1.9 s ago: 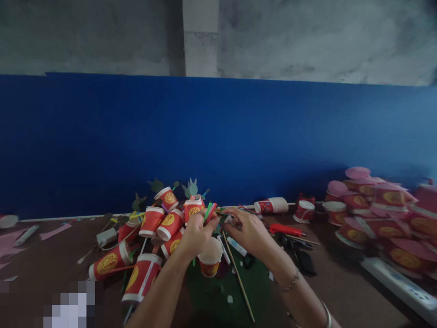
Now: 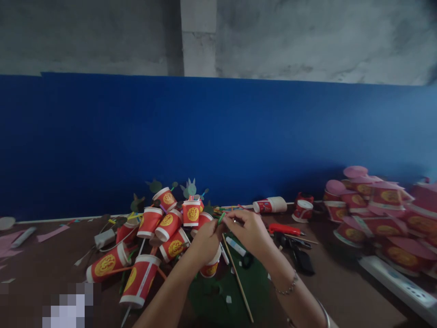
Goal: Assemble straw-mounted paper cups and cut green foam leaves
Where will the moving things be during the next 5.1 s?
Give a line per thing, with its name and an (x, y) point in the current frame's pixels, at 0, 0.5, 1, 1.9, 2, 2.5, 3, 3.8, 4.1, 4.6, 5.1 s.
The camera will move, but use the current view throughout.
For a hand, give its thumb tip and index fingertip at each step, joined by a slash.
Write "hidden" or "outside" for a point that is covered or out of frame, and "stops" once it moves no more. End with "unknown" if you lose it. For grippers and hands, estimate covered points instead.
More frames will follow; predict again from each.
red and green straw bundle: (220, 223) (220, 224) (221, 224) (221, 224) (222, 223) (221, 227) (216, 226) (212, 215) (212, 214) (212, 214) (217, 221)
clear tape roll: hidden hidden hidden hidden hidden (234, 241) (233, 237) (222, 219) (227, 220) (228, 221) (225, 224)
left hand: (228, 222)/(223, 234) (228, 225)/(225, 235) (233, 225)/(228, 238) (222, 215)/(218, 237) (221, 217)/(218, 238) (221, 231)/(220, 242) (223, 226)/(224, 233) (219, 214)/(216, 222) (217, 213)/(214, 221) (216, 214)/(215, 223) (222, 221)/(219, 231)
right hand: (226, 218)/(224, 225) (225, 217)/(227, 226) (225, 219)/(229, 228) (226, 223)/(222, 219) (226, 224)/(221, 216) (228, 226)/(226, 225) (229, 219)/(224, 208) (223, 220)/(224, 231) (226, 217)/(238, 234) (229, 222)/(235, 237) (226, 230)/(224, 237)

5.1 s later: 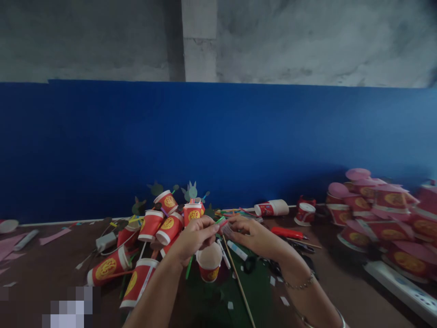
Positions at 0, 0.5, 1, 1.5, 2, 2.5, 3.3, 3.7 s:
red and green straw bundle: (218, 224) (221, 231) (226, 241) (229, 242) (231, 245) (228, 239) (214, 221) (214, 219)
clear tape roll: (226, 228) (227, 228) (226, 225) (226, 221) (228, 216) (225, 215) (224, 225) (226, 224)
left hand: (223, 224)/(220, 234) (228, 231)/(225, 243) (233, 241)/(227, 252) (236, 246)/(230, 256) (239, 247)/(227, 258) (238, 243)/(230, 250) (222, 220)/(217, 230) (222, 218)/(219, 229)
right hand: (227, 233)/(225, 241) (225, 239)/(223, 243) (233, 225)/(230, 231) (225, 220)/(227, 232) (228, 214)/(222, 220) (225, 220)/(220, 225) (222, 228)/(229, 236) (224, 227)/(230, 236)

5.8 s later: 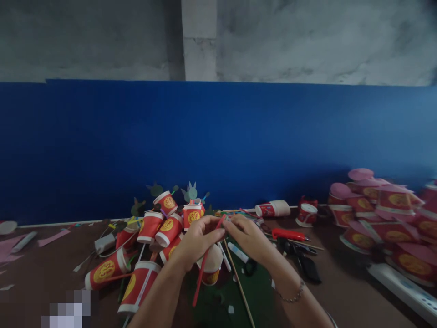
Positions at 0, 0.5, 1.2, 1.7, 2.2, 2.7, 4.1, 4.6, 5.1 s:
red and green straw bundle: (214, 231) (212, 221) (213, 220) (214, 220) (215, 220) (214, 221) (206, 220) stops
clear tape roll: (227, 223) (224, 225) (224, 228) (224, 228) (224, 225) (224, 227) (216, 227) stops
black scissors: hidden hidden hidden hidden hidden hidden (271, 257) (274, 255) (253, 211)
left hand: (226, 228)/(227, 223) (216, 220)/(219, 219) (218, 219)/(217, 223) (219, 218)/(217, 221) (219, 219)/(219, 221) (220, 218)/(218, 222) (212, 217)/(211, 220) stops
right hand: (224, 221)/(228, 234) (223, 227)/(230, 239) (223, 232)/(225, 241) (223, 232)/(226, 239) (225, 230)/(228, 238) (224, 232)/(228, 241) (271, 262)/(266, 256) (271, 259)/(268, 254) (255, 210)/(247, 211)

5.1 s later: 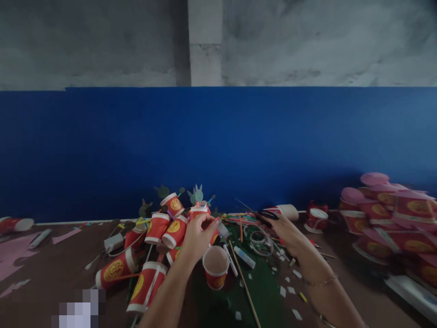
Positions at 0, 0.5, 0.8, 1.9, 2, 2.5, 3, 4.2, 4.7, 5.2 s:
red and green straw bundle: (214, 222) (214, 224) (215, 225) (214, 229) (215, 229) (227, 239) (234, 241) (218, 244) (225, 241) (234, 249)
clear tape roll: (223, 231) (222, 233) (224, 235) (223, 236) (223, 236) (236, 248) (248, 259) (237, 277) stops
black scissors: (259, 215) (252, 216) (250, 217) (263, 236) (264, 236) (264, 242) (271, 245) (266, 254) (267, 270) (267, 270)
left hand: (219, 220)/(218, 223) (218, 221)/(220, 223) (219, 222)/(222, 223) (225, 226)/(227, 225) (225, 226)/(227, 225) (237, 236)/(240, 234) (243, 239)/(245, 237) (220, 217)/(217, 220) (229, 227)/(222, 222) (237, 233)/(233, 227)
right hand: (262, 214)/(254, 216) (260, 222)/(250, 215) (258, 223)/(247, 214) (275, 246)/(255, 231) (276, 246)/(255, 231) (278, 250)/(254, 242) (286, 255)/(263, 246) (272, 251)/(263, 249) (235, 221)/(229, 223) (234, 230)/(235, 235)

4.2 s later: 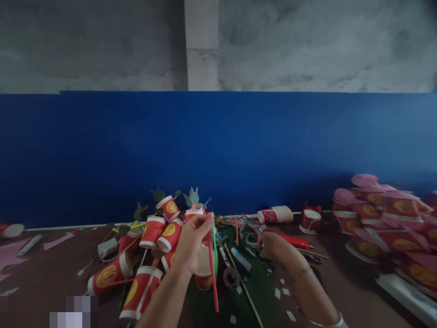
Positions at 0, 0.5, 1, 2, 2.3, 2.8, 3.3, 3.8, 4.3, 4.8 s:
red and green straw bundle: (212, 246) (220, 244) (229, 251) (229, 248) (230, 241) (230, 236) (236, 223) (229, 231) (214, 227) (215, 225)
black scissors: (261, 256) (259, 272) stops
left hand: (215, 219)/(212, 223) (224, 229)/(218, 224) (231, 235)/(228, 229) (236, 242)/(227, 239) (235, 240)/(228, 237) (229, 243)/(225, 236) (224, 228)/(226, 223) (230, 232)/(229, 239) (220, 223)/(217, 229) (216, 219)/(213, 222)
right hand: (267, 252)/(258, 251) (230, 223)/(224, 225) (228, 232)/(229, 237) (228, 227)/(234, 236) (228, 227)/(227, 226) (230, 229)/(230, 230) (235, 219)/(234, 220) (225, 242)/(217, 233) (237, 250)/(228, 232) (229, 221)/(226, 218)

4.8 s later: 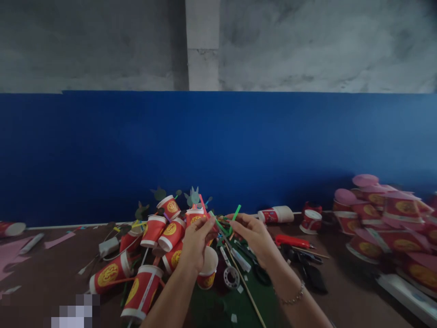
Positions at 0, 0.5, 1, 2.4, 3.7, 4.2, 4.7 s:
red and green straw bundle: (216, 224) (215, 222) (226, 228) (233, 231) (221, 227) (228, 228) (230, 232)
left hand: (217, 218)/(214, 222) (217, 219)/(214, 223) (229, 231)/(229, 231) (230, 231)/(232, 236) (223, 223)/(222, 229) (231, 230)/(229, 232) (232, 232)/(233, 232)
right hand: (230, 220)/(227, 217) (227, 222)/(225, 223) (232, 236)/(234, 246) (232, 236)/(226, 234) (228, 235)/(226, 238) (233, 237)/(232, 245) (230, 238)/(229, 244)

